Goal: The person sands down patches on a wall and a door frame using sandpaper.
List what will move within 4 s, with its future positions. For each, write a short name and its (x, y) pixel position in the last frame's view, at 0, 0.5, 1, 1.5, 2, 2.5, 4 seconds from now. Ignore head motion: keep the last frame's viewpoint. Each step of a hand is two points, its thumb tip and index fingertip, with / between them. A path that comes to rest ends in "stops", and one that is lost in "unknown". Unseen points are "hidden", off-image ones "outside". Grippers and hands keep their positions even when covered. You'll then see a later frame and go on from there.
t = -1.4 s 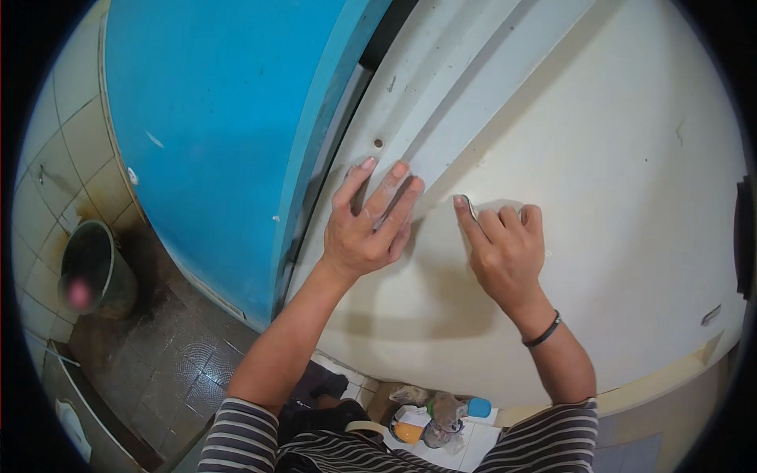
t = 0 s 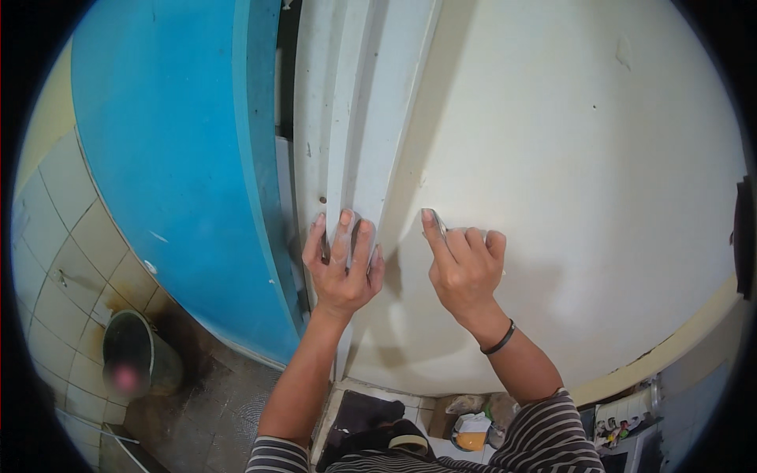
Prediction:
folded piece of sandpaper: (438, 222) (411, 201) (412, 216) (401, 221) (414, 190) (407, 245) (396, 244)
left hand: (369, 248)/(362, 220) (365, 247)/(357, 220) (364, 249)/(354, 221) (365, 248)/(356, 221) (366, 245)/(360, 220) (366, 246)/(360, 220) (359, 261)/(357, 224)
right hand: (441, 241)/(426, 206) (415, 227)/(404, 195) (423, 235)/(403, 202) (411, 236)/(397, 203) (417, 221)/(407, 199) (418, 253)/(401, 223) (403, 264)/(389, 238)

